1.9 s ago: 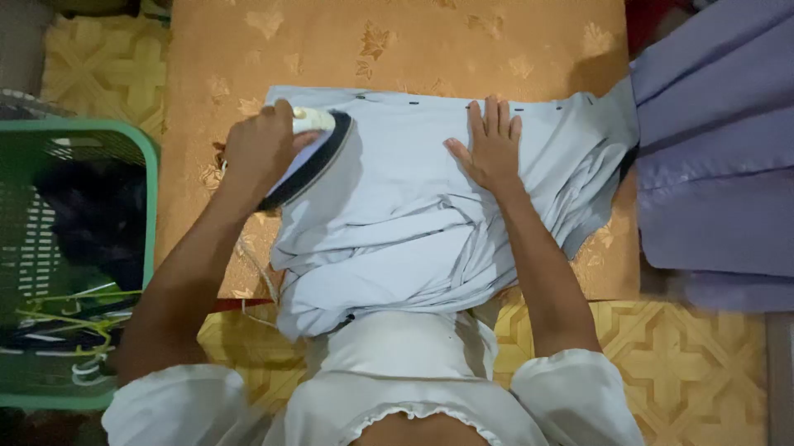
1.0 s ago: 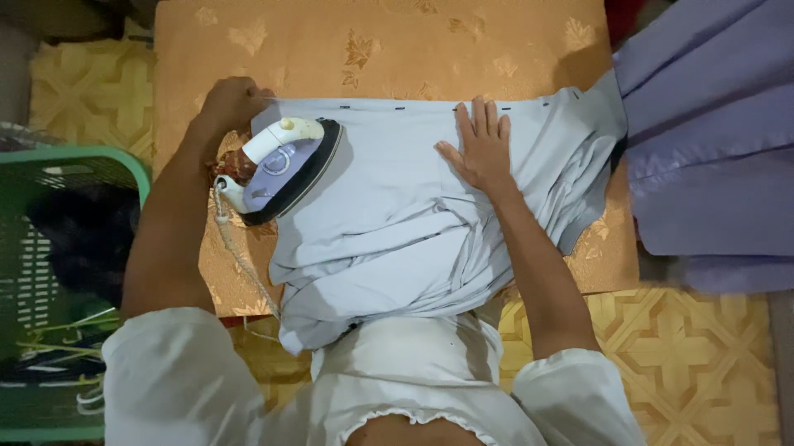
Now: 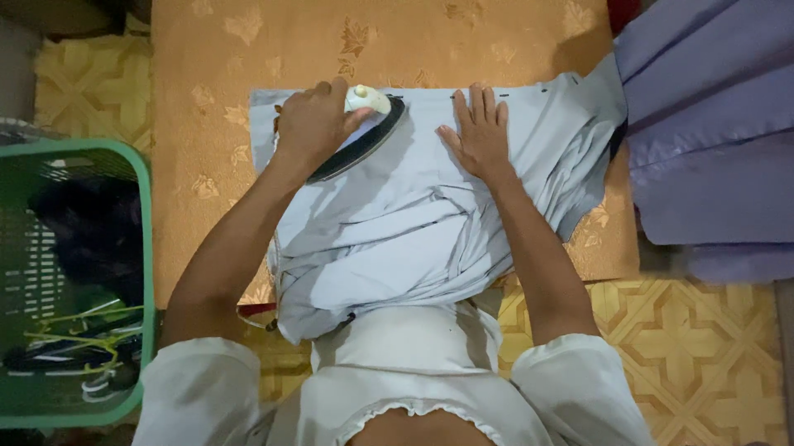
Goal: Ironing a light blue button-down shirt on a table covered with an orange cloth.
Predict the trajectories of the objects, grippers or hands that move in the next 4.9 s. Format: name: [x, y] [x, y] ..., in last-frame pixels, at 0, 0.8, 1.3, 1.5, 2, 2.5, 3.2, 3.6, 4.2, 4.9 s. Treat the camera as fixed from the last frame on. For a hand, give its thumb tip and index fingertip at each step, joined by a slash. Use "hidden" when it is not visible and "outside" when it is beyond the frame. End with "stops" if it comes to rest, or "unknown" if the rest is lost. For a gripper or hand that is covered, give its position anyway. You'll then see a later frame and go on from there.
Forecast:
white and lavender clothes iron: [344, 131] [356, 147] [398, 154] [387, 136] [384, 145] [399, 147] [405, 174] [351, 176] [425, 182] [414, 187]
light blue button-down shirt: [424, 192] [424, 192] [429, 199] [426, 193] [429, 200] [431, 202] [428, 206] [427, 195] [423, 216] [427, 215]
left hand: [372, 108]/[337, 98] [382, 140]/[347, 123] [429, 152]/[399, 130] [416, 131]/[384, 106] [417, 142]/[382, 116] [432, 145]/[395, 122] [435, 181]/[409, 158] [377, 180]/[343, 160] [457, 193]/[436, 165] [446, 195]/[424, 169]
right hand: [441, 128]/[460, 93] [447, 160]/[467, 123] [467, 157]/[493, 126] [441, 201]/[447, 181] [463, 223]/[458, 214] [461, 227]/[460, 221] [464, 244]/[476, 239] [474, 247]/[485, 247] [474, 241]/[475, 239] [498, 182]/[500, 185]

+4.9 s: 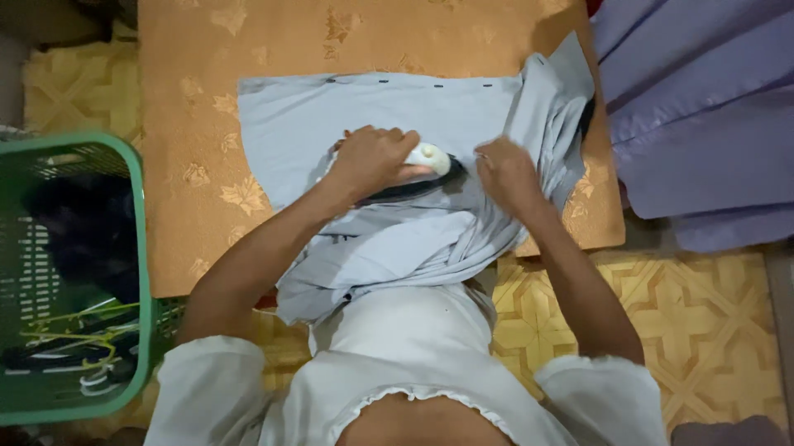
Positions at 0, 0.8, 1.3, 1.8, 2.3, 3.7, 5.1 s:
white and lavender clothes iron: [399, 170] [310, 164] [379, 127] [292, 120] [357, 111] [489, 105] [505, 118]
light blue button-down shirt: [412, 196] [414, 176] [413, 179] [413, 178] [413, 179] [421, 183] [428, 186]
left hand: [428, 171]/[405, 147] [328, 155]/[292, 142] [408, 115]/[379, 99] [312, 95]/[270, 89] [390, 94]/[355, 76] [530, 91]/[503, 73] [550, 115]/[524, 86]
right hand: [481, 158]/[483, 162] [494, 119]/[518, 97] [479, 110]/[498, 81] [480, 114]/[506, 80] [479, 111]/[508, 78] [619, 91]/[613, 113] [603, 126]/[596, 121]

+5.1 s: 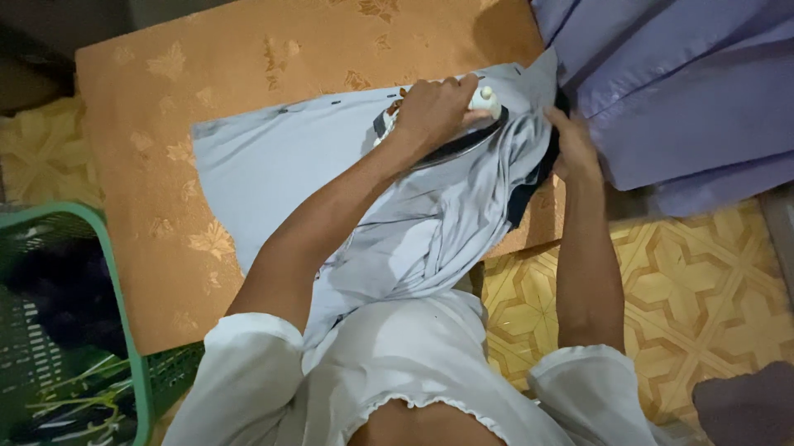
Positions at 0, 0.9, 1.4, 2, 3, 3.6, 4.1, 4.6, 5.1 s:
white and lavender clothes iron: [447, 124] [428, 157] [422, 169] [465, 165] [459, 135] [447, 115] [447, 112] [333, 131] [263, 187]
left hand: [490, 113]/[459, 89] [460, 158]/[439, 133] [455, 167]/[432, 147] [509, 160]/[483, 138] [502, 126]/[474, 103] [490, 93]/[462, 77] [488, 91]/[461, 69] [359, 103]/[325, 91] [278, 167]/[238, 167]
right hand: [549, 113]/[545, 107] [550, 112]/[559, 121] [557, 111]/[565, 121] [563, 115]/[557, 122] [556, 121]/[575, 108] [561, 104]/[563, 109] [567, 102]/[574, 102] [570, 98]/[576, 103] [576, 98]/[569, 106]

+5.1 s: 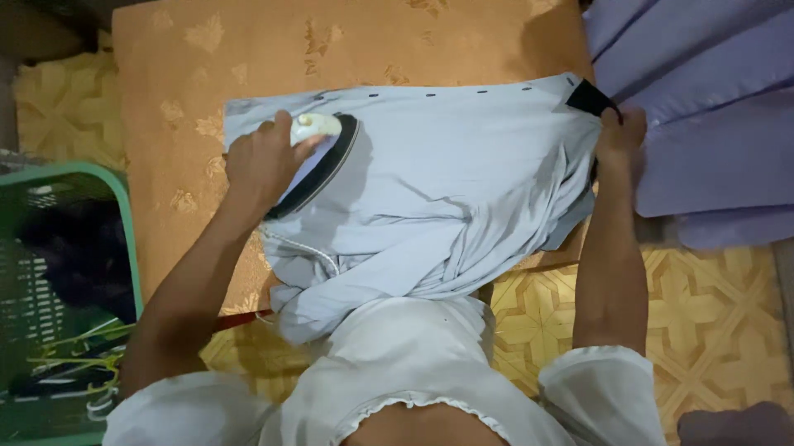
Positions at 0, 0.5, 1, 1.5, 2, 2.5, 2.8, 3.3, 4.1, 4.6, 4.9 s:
white and lavender clothes iron: [305, 159] [282, 168] [252, 163] [240, 147] [288, 140] [308, 125] [266, 144] [325, 120] [254, 168] [252, 155] [252, 150]
left hand: [323, 141]/[284, 135] [296, 141]/[255, 146] [257, 131]/[217, 141] [243, 109]/[204, 114] [308, 113]/[269, 103] [331, 95]/[296, 80] [275, 114]/[235, 112] [347, 93]/[311, 79] [260, 139]/[216, 140] [257, 120]/[218, 128] [258, 115]/[218, 122]

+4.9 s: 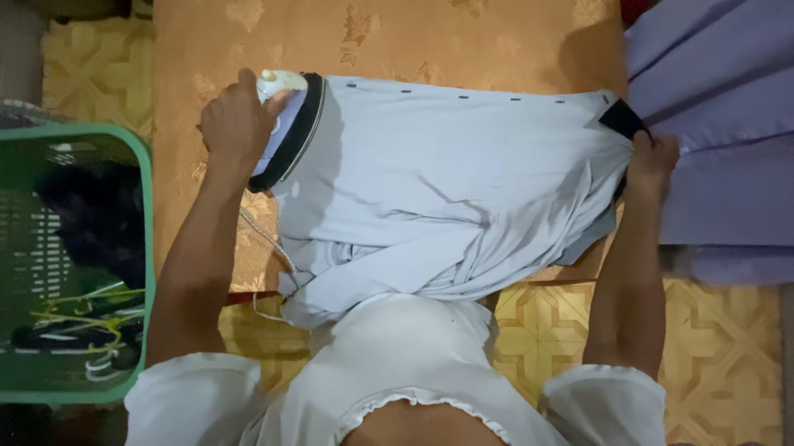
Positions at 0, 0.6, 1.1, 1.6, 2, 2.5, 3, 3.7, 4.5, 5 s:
white and lavender clothes iron: [280, 128] [249, 132] [272, 150] [322, 115] [362, 112] [407, 106] [449, 105] [523, 108] [441, 109] [311, 105]
left hand: [291, 92]/[250, 94] [251, 94]/[213, 97] [279, 118]/[239, 125] [344, 83]/[306, 72] [387, 92]/[353, 68] [433, 97]/[409, 71] [480, 95]/[454, 76] [568, 97]/[549, 74] [478, 94]/[450, 71] [334, 76]/[293, 62]

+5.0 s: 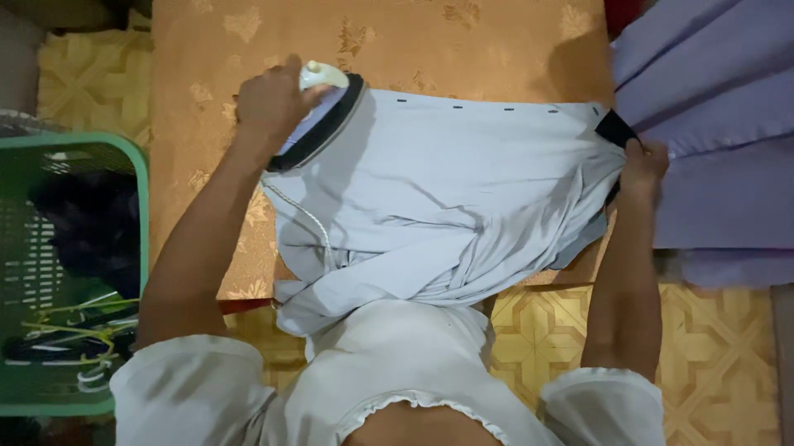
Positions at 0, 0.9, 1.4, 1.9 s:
white and lavender clothes iron: [310, 115] [222, 124] [150, 93] [149, 130]
left hand: [333, 87]/[292, 75] [189, 113]/[182, 86] [129, 110]/[106, 99] [141, 146]/[125, 147]
right hand: [634, 144]/[637, 146] [634, 145]/[636, 147] [628, 144]/[632, 144] [631, 140]/[627, 131]

